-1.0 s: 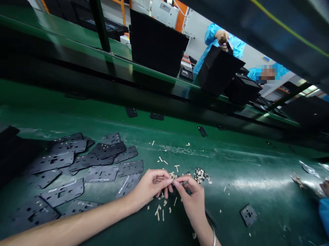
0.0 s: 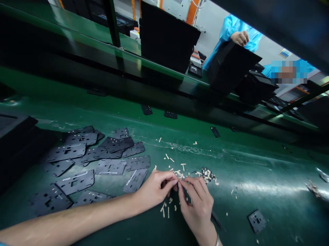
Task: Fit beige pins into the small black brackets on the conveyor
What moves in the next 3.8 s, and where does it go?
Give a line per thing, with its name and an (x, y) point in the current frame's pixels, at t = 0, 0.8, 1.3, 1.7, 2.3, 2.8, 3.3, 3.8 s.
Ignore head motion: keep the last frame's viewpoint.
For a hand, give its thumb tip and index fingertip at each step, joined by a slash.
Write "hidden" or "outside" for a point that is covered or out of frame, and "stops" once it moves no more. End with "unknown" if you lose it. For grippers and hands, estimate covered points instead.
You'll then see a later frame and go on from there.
tiny black and beige insert: (178, 178) (180, 177) (181, 179) (181, 181) (179, 181) (180, 182) (178, 181) (179, 188)
left hand: (179, 180)/(178, 190) (181, 179)/(180, 186) (179, 183)/(177, 190) (178, 183)/(180, 189) (173, 183)/(174, 191) (177, 193)/(180, 198) (177, 190)/(173, 199) (178, 195)/(172, 205)
right hand: (182, 186)/(177, 184) (190, 180)/(185, 177) (183, 181)/(181, 184) (183, 184)/(181, 186) (184, 184)/(182, 187) (184, 185)/(182, 184) (180, 186)/(178, 186) (180, 190)/(179, 191)

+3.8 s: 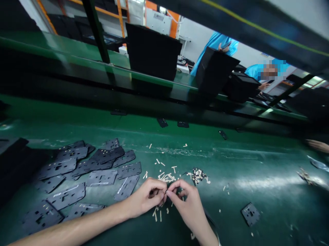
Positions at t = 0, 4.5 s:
black plastic bracket plate: (108, 154) (96, 158)
left hand: (166, 196)/(161, 207) (103, 145)/(102, 151)
right hand: (169, 191)/(168, 192) (170, 184)/(175, 186)

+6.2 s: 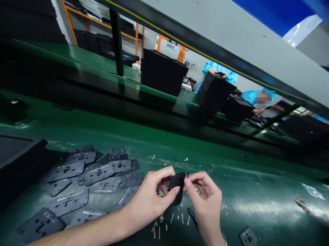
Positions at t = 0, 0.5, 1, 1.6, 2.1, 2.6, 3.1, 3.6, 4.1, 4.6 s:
black plastic bracket plate: (176, 189) (176, 189) (176, 189) (176, 188) (176, 184) (180, 187) (177, 179) (176, 177) (180, 180) (173, 137)
left hand: (180, 186)/(173, 192) (180, 187)/(177, 194) (180, 188)/(177, 194) (181, 187)/(178, 194) (176, 186)/(175, 196) (185, 185)/(176, 183) (182, 189)/(183, 167) (171, 182)/(184, 168) (166, 178)/(188, 173) (169, 141)/(173, 132)
right hand: (186, 179)/(186, 183) (188, 179)/(188, 182) (187, 180)/(187, 183) (187, 178)/(187, 183) (184, 177)/(184, 177) (186, 178)/(188, 180) (181, 183)/(185, 185) (181, 189)/(186, 188) (179, 187)/(183, 187) (190, 183)/(187, 186)

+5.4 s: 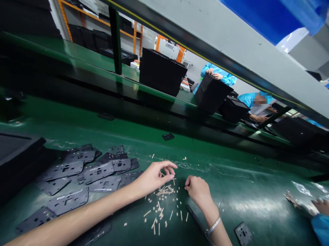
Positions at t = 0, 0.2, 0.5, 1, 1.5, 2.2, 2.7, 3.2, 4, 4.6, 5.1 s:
tiny black and beige insert: hidden hidden hidden hidden (176, 175) (176, 178) (178, 179) (177, 179) (177, 181) (177, 177) (177, 181)
left hand: (173, 175)/(178, 170) (174, 179)/(178, 175) (174, 178)/(177, 177) (173, 181)/(176, 183) (178, 173)/(173, 183) (174, 179)/(179, 184) (178, 178)/(179, 185) (176, 181)/(175, 186) (175, 181)/(176, 190) (178, 180)/(180, 188) (175, 184)/(173, 196)
right hand: (189, 187)/(186, 186) (190, 186)/(186, 188) (191, 185)/(189, 185) (189, 181)/(186, 184) (181, 181)/(178, 175) (180, 183)/(175, 181) (181, 180)/(177, 179) (180, 181)/(179, 183) (179, 184)/(178, 186) (180, 187)/(176, 182) (178, 183)/(179, 185)

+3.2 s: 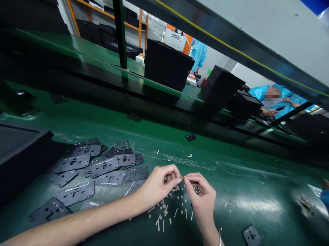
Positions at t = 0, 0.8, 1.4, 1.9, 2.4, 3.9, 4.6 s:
black plastic bracket plate: (134, 118) (134, 118) (134, 118) (134, 118) hidden (198, 194) (196, 194)
tiny black and beige insert: (183, 178) (182, 180) (183, 177) (183, 181) (191, 179) (197, 184) (197, 185)
left hand: (181, 180)/(180, 185) (180, 180)/(182, 189) (184, 180)/(186, 188) (181, 183)/(178, 196) (161, 127)/(163, 123) (192, 191)/(184, 189) (191, 189)/(184, 190)
right hand: (186, 180)/(184, 182) (185, 184)/(183, 186) (186, 187)/(181, 182) (184, 182)/(184, 185) (191, 181)/(192, 184) (196, 187)/(196, 190) (196, 187)/(197, 191)

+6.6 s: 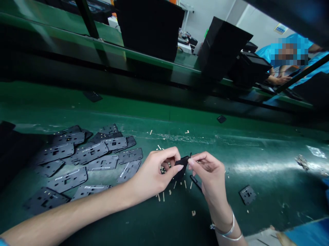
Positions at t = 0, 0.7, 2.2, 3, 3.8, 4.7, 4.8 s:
black plastic bracket plate: (180, 167) (186, 170) (172, 113) (172, 106) stops
tiny black and beige insert: hidden hidden hidden (184, 159) (177, 157) (176, 161) (176, 160)
left hand: (182, 165)/(180, 170) (185, 161)/(179, 161) (176, 116)/(174, 108) (177, 155)/(179, 154) (176, 158)/(178, 165) (174, 165)/(175, 170) (173, 166)/(172, 170)
right hand: (189, 160)/(190, 162) (190, 158)/(191, 160) (202, 149)/(199, 151) (188, 158)/(186, 160) (181, 162)/(174, 161) (181, 162)/(178, 164) (180, 162)/(177, 165)

